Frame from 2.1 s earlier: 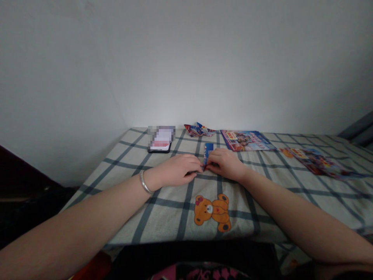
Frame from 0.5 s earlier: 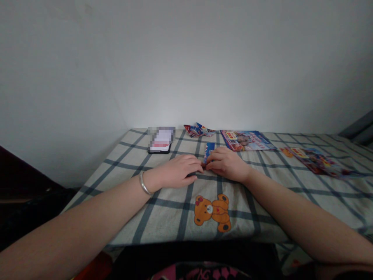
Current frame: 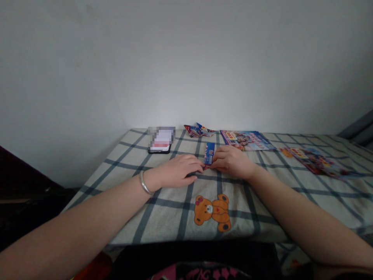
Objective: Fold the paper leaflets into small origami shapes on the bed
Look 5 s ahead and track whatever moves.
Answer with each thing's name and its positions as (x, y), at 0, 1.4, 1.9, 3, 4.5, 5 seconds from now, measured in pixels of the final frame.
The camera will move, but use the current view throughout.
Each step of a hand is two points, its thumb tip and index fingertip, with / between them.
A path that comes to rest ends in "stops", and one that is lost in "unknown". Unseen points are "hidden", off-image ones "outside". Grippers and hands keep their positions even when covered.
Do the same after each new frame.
folded colorful paper leaflet: (209, 155) (197, 154) (200, 152) (206, 160) stops
left hand: (195, 178)/(203, 174) (195, 165)/(193, 156) (194, 163)/(196, 151) (192, 161)/(198, 163) (198, 183)/(207, 174) (195, 181)/(207, 177)
right hand: (214, 168)/(211, 170) (211, 165)/(204, 159) (212, 162)/(206, 156) (217, 163)/(209, 166) (213, 167)/(208, 170) (210, 168)/(208, 169)

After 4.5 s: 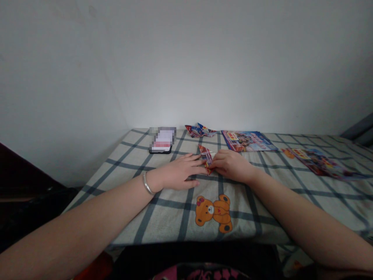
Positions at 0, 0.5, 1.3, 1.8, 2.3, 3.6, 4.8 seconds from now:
left hand: (199, 183)/(208, 174) (196, 182)/(209, 177) (197, 185)/(207, 173) (199, 184)/(206, 174) (198, 184)/(206, 175) (199, 181)/(205, 174) (202, 171)/(207, 153)
right hand: (214, 168)/(210, 170) (211, 168)/(210, 169) (208, 167)/(208, 166) (210, 165)/(209, 166) (212, 170)/(210, 174) (222, 161)/(218, 161) (209, 164)/(212, 135)

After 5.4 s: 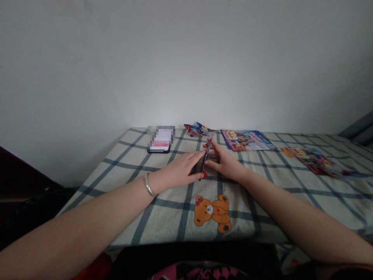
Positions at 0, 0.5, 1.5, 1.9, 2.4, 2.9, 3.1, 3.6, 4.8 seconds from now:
folded colorful paper leaflet: (205, 159) (203, 160) (203, 165) (202, 169) (201, 169) (201, 171) (201, 171) (202, 166) (202, 164)
left hand: (202, 175)/(207, 153) (202, 171)/(202, 144) (197, 166)/(207, 153) (194, 168)/(207, 157) (192, 170)/(204, 159) (191, 170)/(203, 164) (191, 170)/(203, 163) (194, 161)/(199, 154) (192, 165)/(200, 165)
right hand: (205, 163)/(206, 137) (206, 164)/(202, 140) (213, 166)/(203, 156) (216, 168)/(202, 159) (216, 168)/(200, 161) (212, 171)/(208, 170) (210, 172)/(209, 169) (212, 162)/(213, 163) (211, 168)/(207, 170)

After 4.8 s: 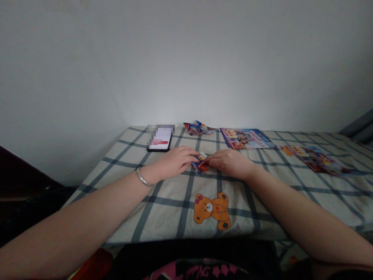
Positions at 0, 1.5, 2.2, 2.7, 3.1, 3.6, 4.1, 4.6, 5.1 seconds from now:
folded colorful paper leaflet: (202, 163) (205, 163) (205, 161) (206, 161) (204, 162) (203, 161) (202, 159) (202, 154) (202, 155)
left hand: (191, 163)/(199, 163) (198, 173)/(202, 165) (200, 174)/(203, 162) (200, 176)/(203, 162) (200, 176)/(202, 164) (200, 175)/(202, 161) (197, 170)/(201, 156) (193, 177)/(199, 162) (192, 172)/(197, 168)
right hand: (210, 167)/(206, 168) (216, 165)/(216, 167) (216, 160)/(217, 163) (219, 161)/(215, 162) (209, 160)/(205, 158) (209, 162)/(204, 157) (208, 167)/(205, 158) (211, 162)/(202, 165) (212, 163)/(206, 163)

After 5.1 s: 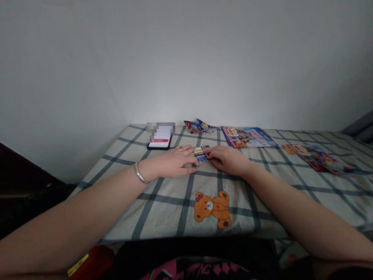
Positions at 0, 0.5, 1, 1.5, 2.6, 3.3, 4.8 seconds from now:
folded colorful paper leaflet: (202, 153) (206, 157) (202, 161) (202, 162) (203, 166) stops
left hand: (193, 170)/(197, 166) (192, 169)/(197, 165) (195, 167)/(198, 162) (196, 167)/(195, 166) (195, 164)/(194, 165) (196, 161)/(195, 159) (196, 163)/(201, 161)
right hand: (212, 161)/(206, 161) (215, 163)/(208, 149) (210, 168)/(204, 162) (209, 168)/(203, 164) (217, 164)/(214, 166) (210, 158)/(210, 160) (208, 164)/(204, 167)

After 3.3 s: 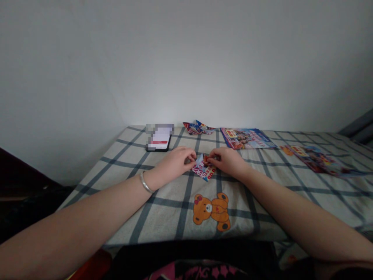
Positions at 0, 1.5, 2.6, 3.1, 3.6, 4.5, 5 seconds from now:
left hand: (195, 163)/(195, 160) (196, 165)/(200, 162) (187, 169)/(193, 173) (186, 170)/(188, 176) (187, 168)/(189, 175) (193, 173)/(196, 172) (195, 168)/(196, 168)
right hand: (209, 160)/(209, 162) (208, 166)/(203, 169) (219, 165)/(212, 170) (222, 165)/(215, 169) (223, 165)/(216, 168) (222, 166)/(217, 168) (216, 166)/(211, 164)

